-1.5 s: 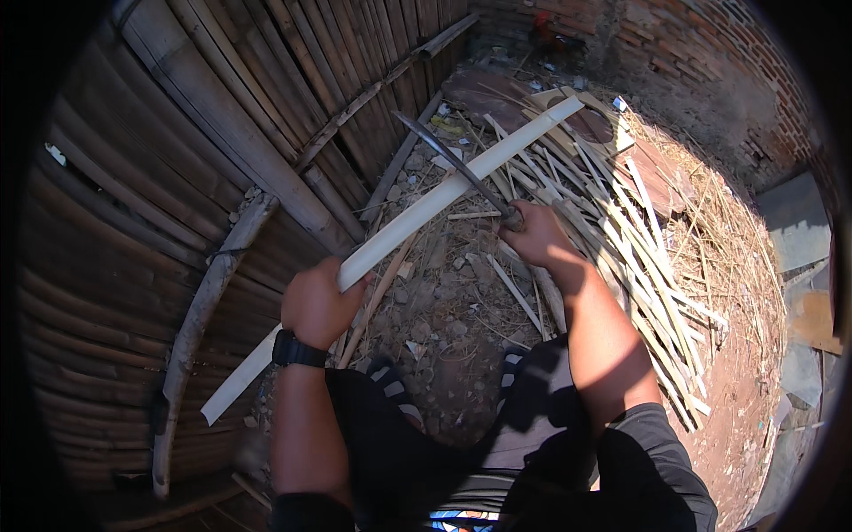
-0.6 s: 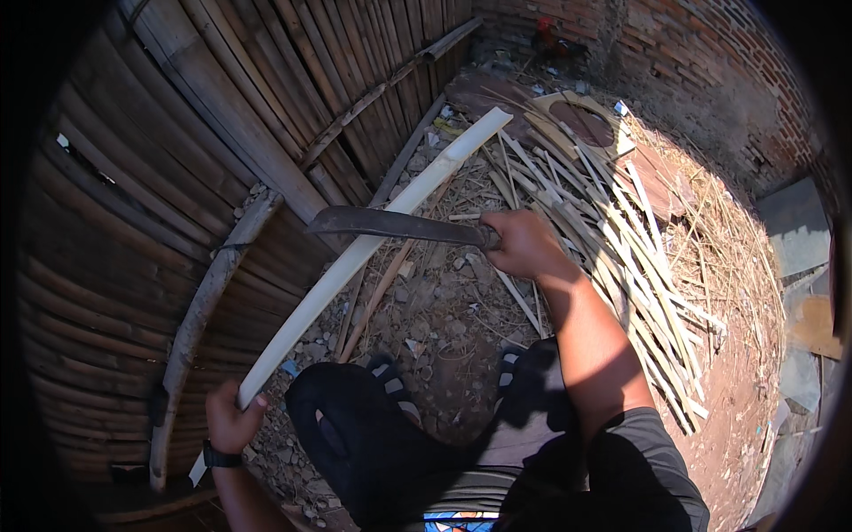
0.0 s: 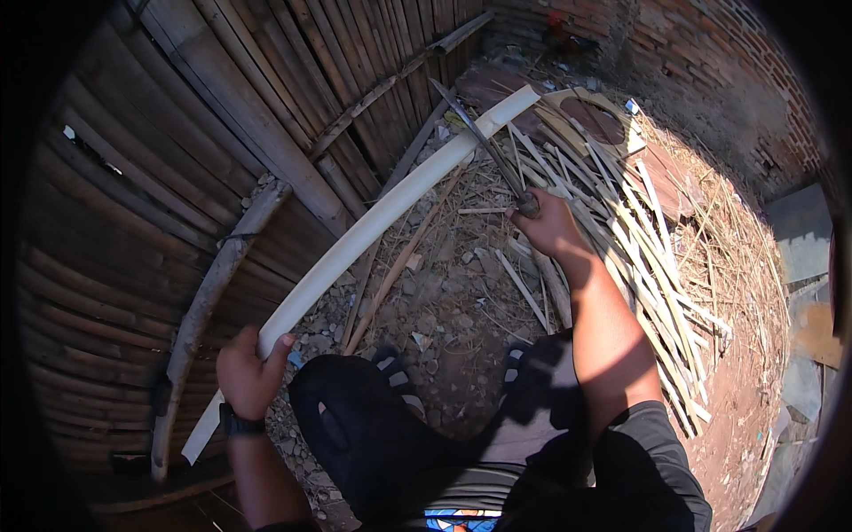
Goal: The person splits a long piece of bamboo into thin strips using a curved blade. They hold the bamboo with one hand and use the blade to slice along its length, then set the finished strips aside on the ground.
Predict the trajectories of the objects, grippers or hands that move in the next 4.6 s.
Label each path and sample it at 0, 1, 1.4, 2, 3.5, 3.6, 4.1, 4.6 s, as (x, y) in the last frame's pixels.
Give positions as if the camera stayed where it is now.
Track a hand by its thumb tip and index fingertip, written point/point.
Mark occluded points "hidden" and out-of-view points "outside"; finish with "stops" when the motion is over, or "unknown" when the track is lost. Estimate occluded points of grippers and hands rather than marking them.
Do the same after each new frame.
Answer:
long pale bamboo strip: (349, 249) (354, 249) (356, 248) (406, 234) (397, 224) (405, 220) (404, 219) (396, 245)
curved steel machete: (485, 142) (503, 161) (469, 180) (484, 155) (434, 217) (449, 198) (513, 132) (468, 171)
left hand: (291, 335)/(261, 353) (415, 237)/(383, 233) (418, 235)/(382, 234) (414, 250)/(385, 248) (371, 270)/(358, 274) (376, 270)/(363, 273) (372, 267)/(357, 269) (376, 273)/(358, 274)
right hand: (505, 215)/(513, 202) (513, 228)/(525, 215) (499, 236)/(513, 228) (501, 225)/(510, 211) (497, 247)/(503, 226) (510, 234)/(515, 218) (524, 203)/(532, 193) (495, 238)/(505, 217)

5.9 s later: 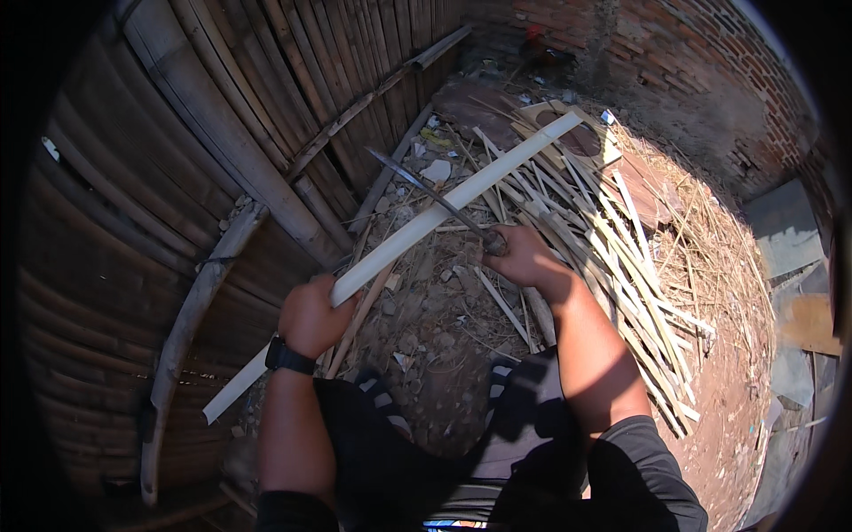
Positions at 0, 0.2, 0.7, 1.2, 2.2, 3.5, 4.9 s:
curved steel machete: (435, 197) (429, 214) (479, 180) (477, 165) (428, 201) (451, 186) (409, 222)
right hand: (482, 260)/(485, 236) (479, 263)/(485, 243) (493, 244)/(499, 231) (497, 243)/(501, 229) (472, 259)/(477, 240) (489, 245)/(497, 227) (472, 266)/(466, 245)

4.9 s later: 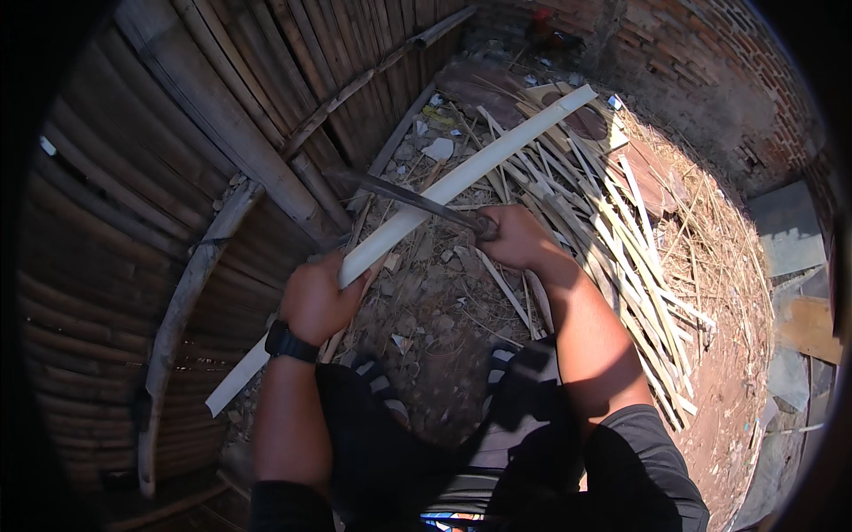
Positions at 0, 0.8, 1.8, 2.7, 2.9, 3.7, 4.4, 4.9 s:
long pale bamboo strip: (393, 231) (389, 230) (380, 222) (377, 216) (380, 216) (387, 214) (379, 208) (375, 218)
curved steel machete: (414, 199) (412, 202) (504, 138) (476, 151) (420, 203) (425, 195) (457, 158) (430, 201)
left hand: (366, 274)/(344, 272) (352, 280)/(335, 279) (344, 269)/(324, 270) (340, 268)/(317, 269) (343, 267)/(319, 267) (347, 270)/(325, 270) (348, 264)/(330, 264) (341, 270)/(323, 270)
right hand: (479, 247)/(473, 225) (475, 242)/(480, 222) (510, 212)/(519, 202) (503, 224)/(508, 207) (488, 244)/(490, 224) (491, 234)/(495, 217) (498, 229)/(503, 212) (497, 241)/(492, 221)

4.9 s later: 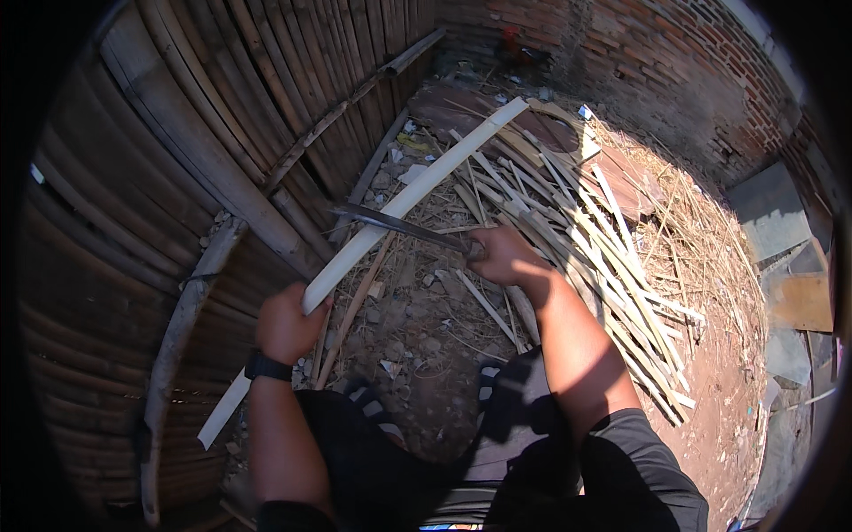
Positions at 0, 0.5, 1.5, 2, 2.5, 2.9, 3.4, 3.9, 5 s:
long pale bamboo strip: (355, 249) (373, 250) (369, 252) (362, 247) (373, 251) (367, 256) (369, 260) stops
curved steel machete: (407, 229) (382, 260) (486, 177) (476, 174) (416, 185) (427, 174) (393, 212) (368, 260) (461, 172)
left hand: (326, 300)/(310, 301) (338, 314)/(316, 311) (342, 306)/(324, 305) (332, 301)/(316, 298) (351, 305)/(337, 303) (346, 299)/(325, 301) stops
right hand: (475, 262)/(468, 243) (466, 260)/(463, 242) (491, 235)/(497, 222) (484, 235)/(486, 224) (468, 247)/(467, 230) (462, 249)/(462, 236) (450, 267)/(453, 251) (457, 269)/(456, 253) (483, 245)/(489, 232)

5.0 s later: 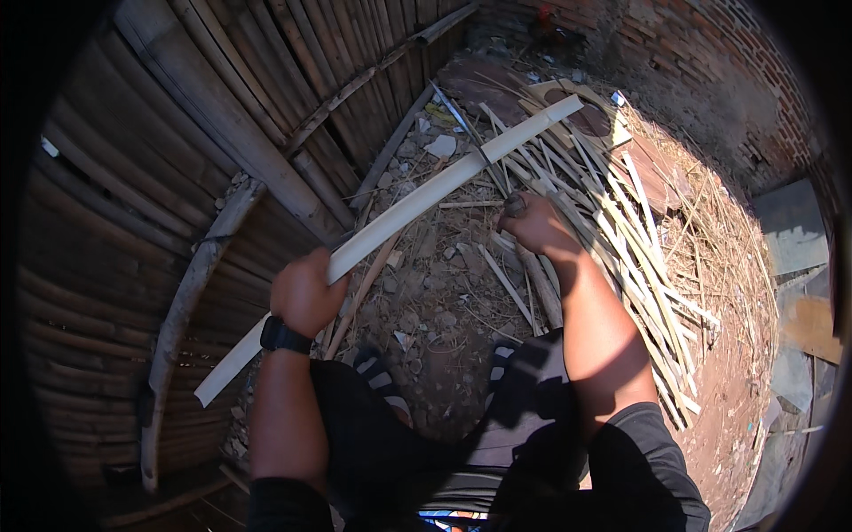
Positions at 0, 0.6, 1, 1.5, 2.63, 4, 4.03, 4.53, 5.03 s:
long pale bamboo strip: (382, 229) (373, 228) (370, 231) (373, 222) (357, 211) (367, 222) (367, 221) (376, 214) (369, 227)
curved steel machete: (477, 144) (377, 233) (401, 187) (387, 220) (439, 153) (415, 189) (405, 207) (434, 173) (501, 133)
right hand: (497, 220)/(503, 207) (459, 251)/(463, 229) (453, 247)/(462, 226) (466, 248)/(467, 222) (484, 222)/(489, 205) (489, 232)/(492, 213) (487, 232)/(490, 213) (487, 226)/(492, 210) (509, 216)/(513, 206)

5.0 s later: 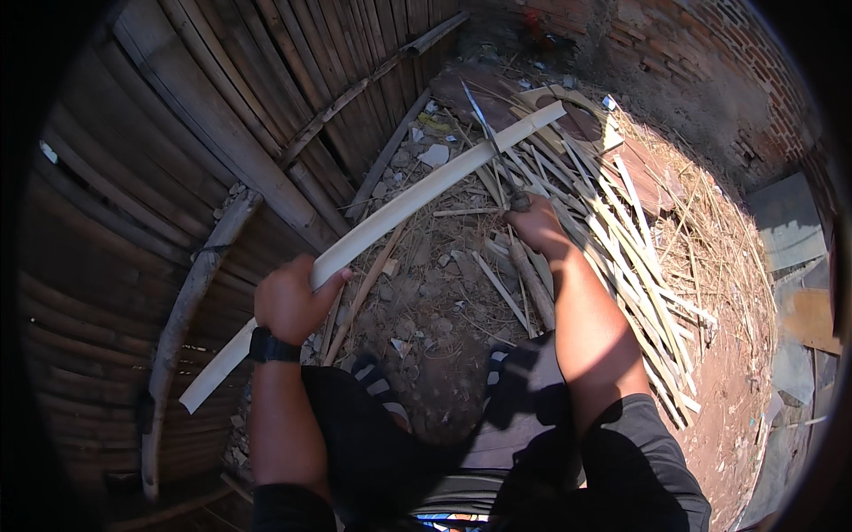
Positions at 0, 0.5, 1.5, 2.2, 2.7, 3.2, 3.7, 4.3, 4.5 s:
long pale bamboo strip: (365, 234) (363, 236) (338, 219) (323, 245) (339, 207) (348, 232) (334, 247) (306, 269) (328, 280)
curved steel machete: (493, 140) (499, 141) (409, 174) (456, 141) (514, 112) (408, 193) (374, 222) (507, 136) (459, 184)
left hand: (350, 273)/(313, 278) (343, 274)/(308, 278) (271, 309)/(253, 320) (249, 359)/(235, 368) (265, 327)/(253, 336) (310, 288)/(275, 289) (289, 308)/(255, 310) (286, 298)/(270, 288) (323, 294)/(312, 279)
right hand: (502, 221)/(506, 211) (505, 216)/(511, 201) (481, 225)/(480, 208) (486, 219)/(486, 203) (513, 199)/(523, 194) (487, 240)/(485, 218) (466, 248)/(468, 228) (510, 204)/(519, 193) (518, 222)/(520, 197)

